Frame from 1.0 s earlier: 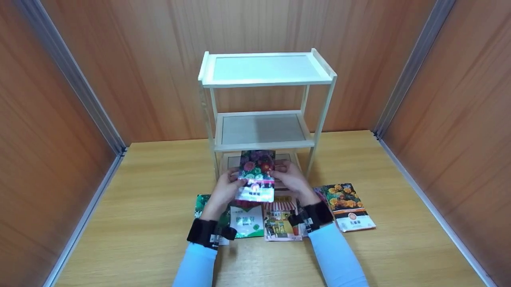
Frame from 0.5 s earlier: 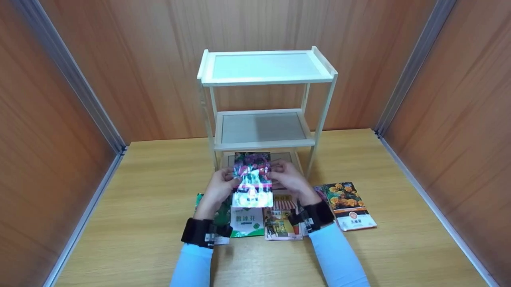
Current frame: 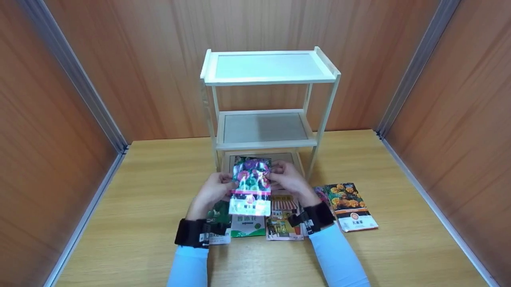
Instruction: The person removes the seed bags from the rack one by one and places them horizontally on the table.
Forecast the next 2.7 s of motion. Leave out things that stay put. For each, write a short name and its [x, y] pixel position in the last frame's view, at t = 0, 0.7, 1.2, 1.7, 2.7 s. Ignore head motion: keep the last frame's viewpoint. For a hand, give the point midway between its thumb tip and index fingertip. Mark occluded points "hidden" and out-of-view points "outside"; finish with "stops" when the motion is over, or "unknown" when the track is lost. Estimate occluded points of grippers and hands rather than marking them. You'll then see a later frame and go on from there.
seed bag with pink and purple flowers: [251, 187] [225, 198] [192, 203] [173, 213] hidden
left hand: [234, 182] [205, 193] [171, 198] [152, 210] unknown
right hand: [264, 171] [240, 184] [206, 191] [188, 203] unknown

